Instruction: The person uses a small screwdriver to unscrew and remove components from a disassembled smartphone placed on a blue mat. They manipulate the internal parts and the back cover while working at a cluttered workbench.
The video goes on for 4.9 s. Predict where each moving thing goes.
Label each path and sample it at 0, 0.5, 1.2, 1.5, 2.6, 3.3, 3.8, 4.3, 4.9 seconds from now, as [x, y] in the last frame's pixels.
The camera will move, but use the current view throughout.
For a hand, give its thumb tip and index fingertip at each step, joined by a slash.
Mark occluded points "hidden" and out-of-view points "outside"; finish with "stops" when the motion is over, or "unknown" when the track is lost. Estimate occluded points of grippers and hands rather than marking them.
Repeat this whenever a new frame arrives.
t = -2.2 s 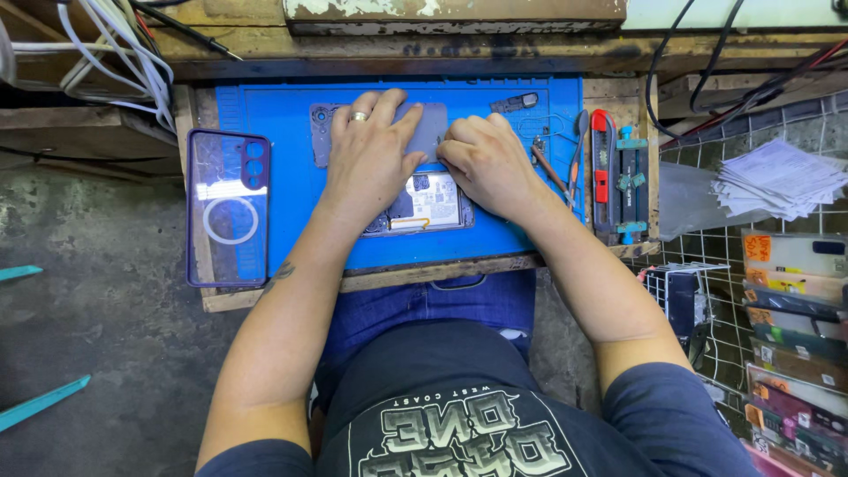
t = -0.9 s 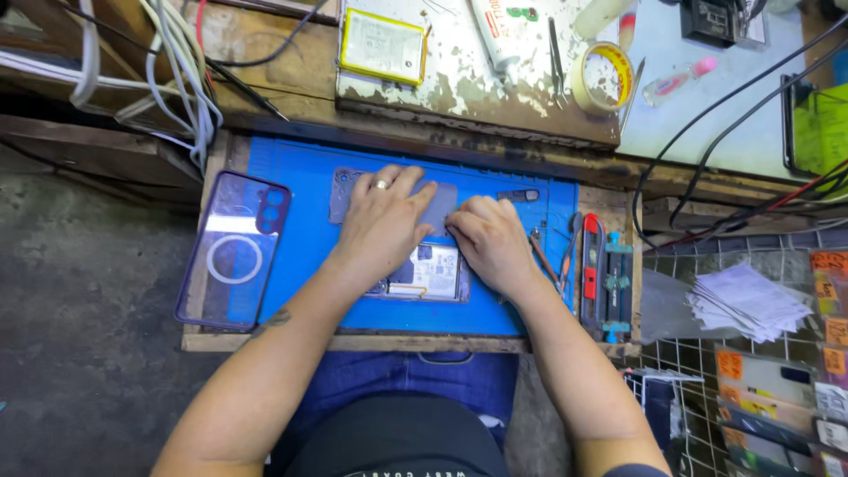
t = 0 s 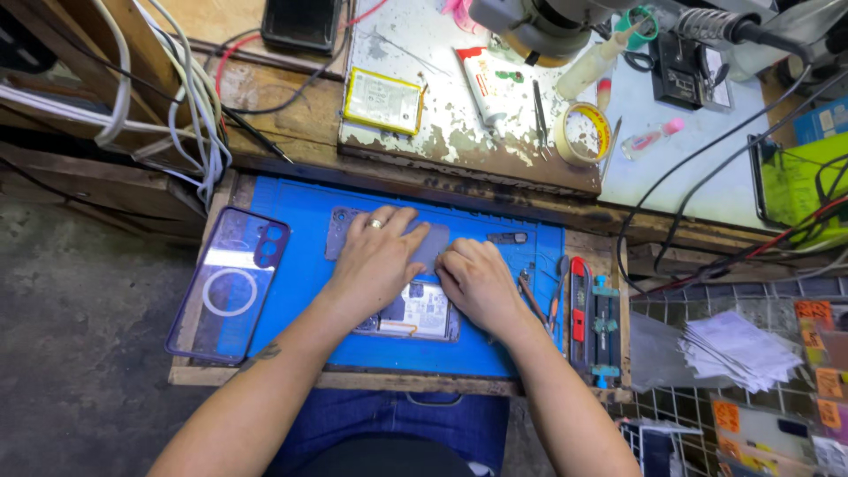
left hand: [420, 272]/[426, 227] [419, 267]/[424, 220] [348, 249]/[345, 221] [314, 252]/[304, 249] [305, 238]/[302, 243] [309, 215]/[305, 217] [388, 264]/[382, 222] [391, 279]/[386, 225] [389, 276]/[394, 237]
right hand: [437, 274]/[442, 269] [490, 357]/[496, 359] [518, 344]/[519, 335] [479, 309]/[480, 293] [388, 307]/[387, 269] [383, 313]/[384, 275] [408, 290]/[403, 261] [409, 239]/[409, 226] [410, 240]/[411, 238]

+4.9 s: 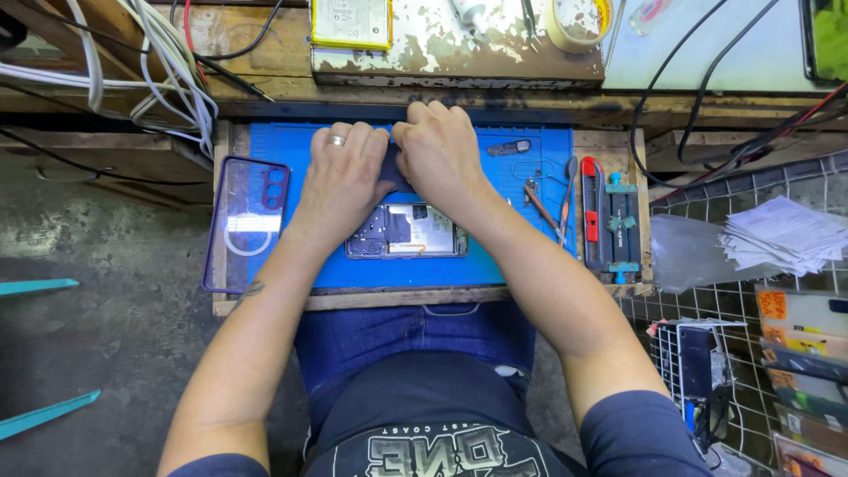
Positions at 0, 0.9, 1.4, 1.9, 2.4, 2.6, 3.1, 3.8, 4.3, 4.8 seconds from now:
small metal screwdriver: [512, 218] [512, 218] [512, 218] [512, 218] [512, 218] [512, 218] [534, 214] [465, 173] [478, 159] [466, 159]
right hand: [404, 149]/[405, 147] [411, 145]/[414, 142] [422, 127]/[426, 125] [407, 137]/[414, 137] [529, 165]/[530, 161] [533, 208]/[532, 194] [531, 222]/[532, 190] [467, 178]/[467, 172] [475, 164]/[473, 158] [466, 164]/[468, 159]

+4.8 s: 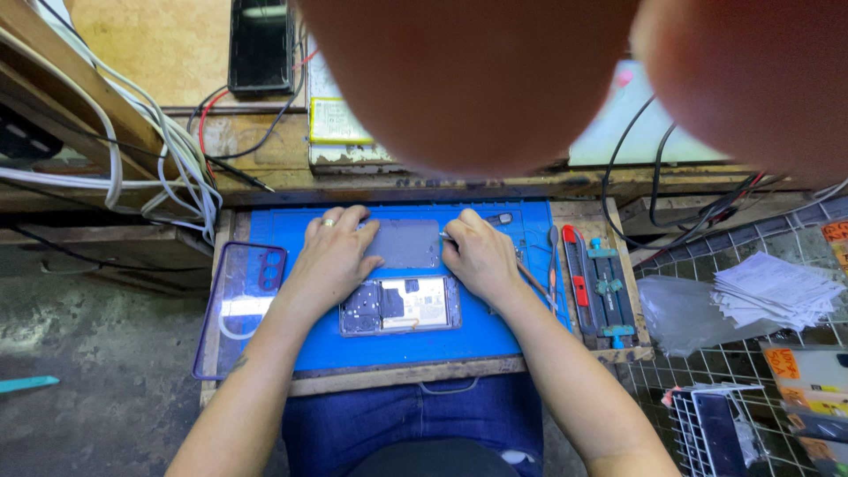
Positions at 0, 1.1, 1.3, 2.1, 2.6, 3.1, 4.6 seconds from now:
small metal screwdriver: [448, 237] [459, 240] [463, 233] [508, 260] [474, 267] [465, 269] [471, 260]
left hand: [380, 265]/[376, 225] [385, 264]/[382, 228] [388, 263]/[383, 224] [377, 320]/[365, 268] [367, 335]/[352, 274] stops
right hand: [448, 242]/[450, 237] [456, 246]/[459, 240] [464, 240]/[460, 233] [498, 265]/[523, 236] [465, 272]/[483, 249] [456, 272]/[463, 254] [468, 262]/[473, 246]

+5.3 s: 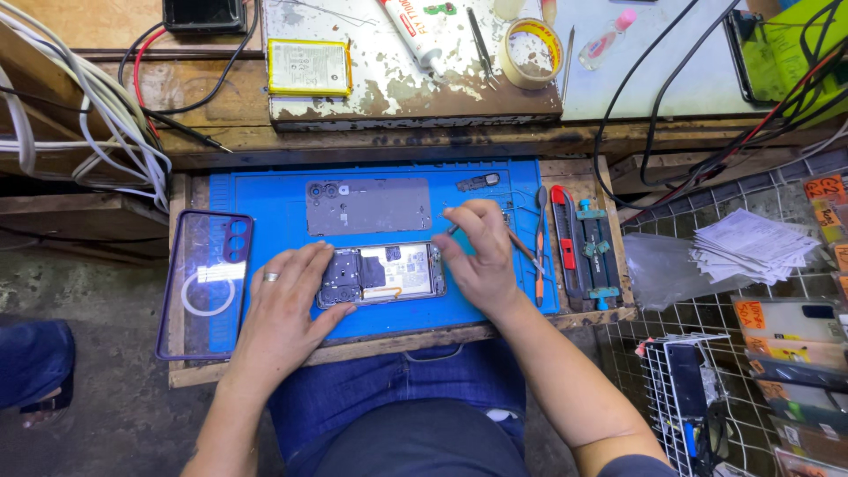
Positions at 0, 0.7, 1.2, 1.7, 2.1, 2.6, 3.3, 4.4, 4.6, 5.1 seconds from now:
small metal screwdriver: [454, 228] [456, 227] [439, 227] [445, 234] [441, 236] [455, 230] [437, 235] [451, 232] stops
left hand: [347, 310]/[325, 249] [349, 311]/[324, 251] [348, 309]/[323, 252] [348, 309]/[325, 251] [347, 309]/[323, 252] [348, 309]/[327, 250] [349, 311]/[322, 253] [354, 283]/[348, 256] [376, 278]/[374, 264] [401, 267]/[398, 253]
right hand: [445, 233]/[447, 211] [446, 232]/[447, 204] [438, 233]/[434, 210] [443, 238]/[442, 214] [437, 244]/[434, 222] [443, 233]/[449, 207] [434, 241]/[431, 219] [442, 235]/[445, 212] stops

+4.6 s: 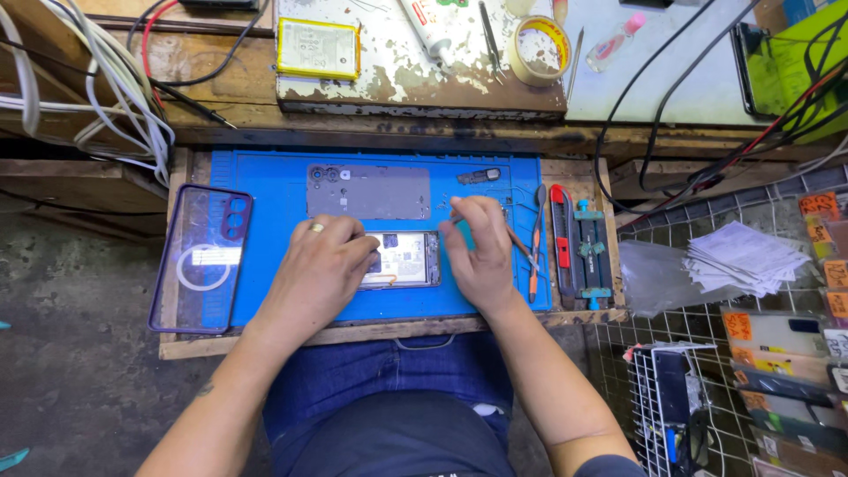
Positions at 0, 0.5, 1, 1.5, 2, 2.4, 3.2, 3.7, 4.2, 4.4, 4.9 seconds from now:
small metal screwdriver: [456, 220] [455, 224] [476, 226] [515, 227] [511, 230] [476, 231] [459, 235] [460, 230] [459, 224] [449, 228] [449, 232]
left hand: [374, 262]/[373, 248] [399, 253]/[398, 239] [433, 246]/[425, 240] [446, 226]/[442, 228] [431, 213]/[424, 209] [348, 285]/[342, 230] [346, 291]/[336, 229] [345, 292]/[334, 229] [344, 293]/[332, 233] stops
right hand: [446, 225]/[454, 199] [445, 230]/[451, 199] [471, 235]/[507, 202] [512, 232]/[551, 202] [500, 239]/[542, 208] [465, 238]/[488, 211] [448, 238]/[458, 217] [448, 241]/[457, 216] [449, 225]/[460, 205] [440, 236]/[447, 212] [445, 240]/[447, 213]

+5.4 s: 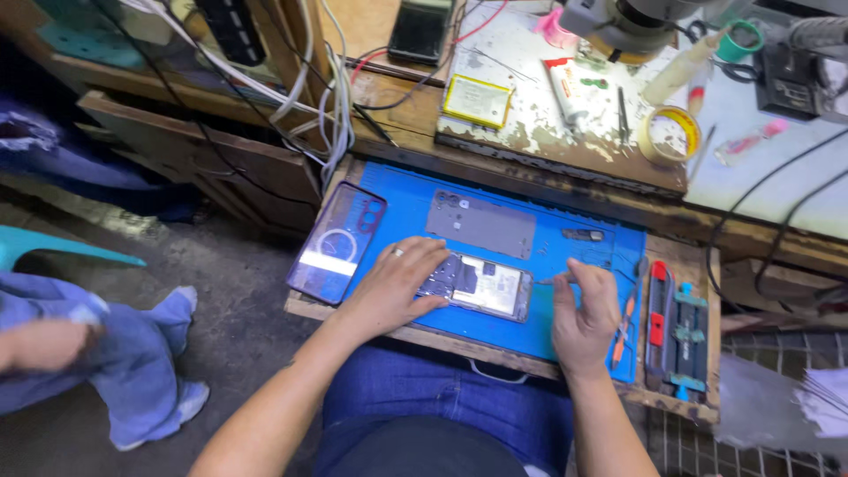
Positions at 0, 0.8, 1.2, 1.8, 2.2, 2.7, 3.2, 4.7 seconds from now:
small metal screwdriver: [559, 280] [558, 277] [563, 276] [565, 280] [572, 278] [626, 288] [624, 288] [584, 282]
left hand: [441, 305]/[444, 249] [459, 282]/[465, 252] [521, 293]/[524, 278] [539, 292]/[532, 287] [540, 283]/[537, 282] [546, 278]/[542, 276] [554, 269]/[550, 272] [452, 305]/[444, 249]
right hand: [558, 279]/[571, 260] [556, 280]/[560, 258] [562, 275]/[576, 253] [562, 282]/[571, 260] [563, 287]/[581, 260] [610, 287]/[659, 269] [609, 287]/[660, 270] [572, 287]/[611, 263]

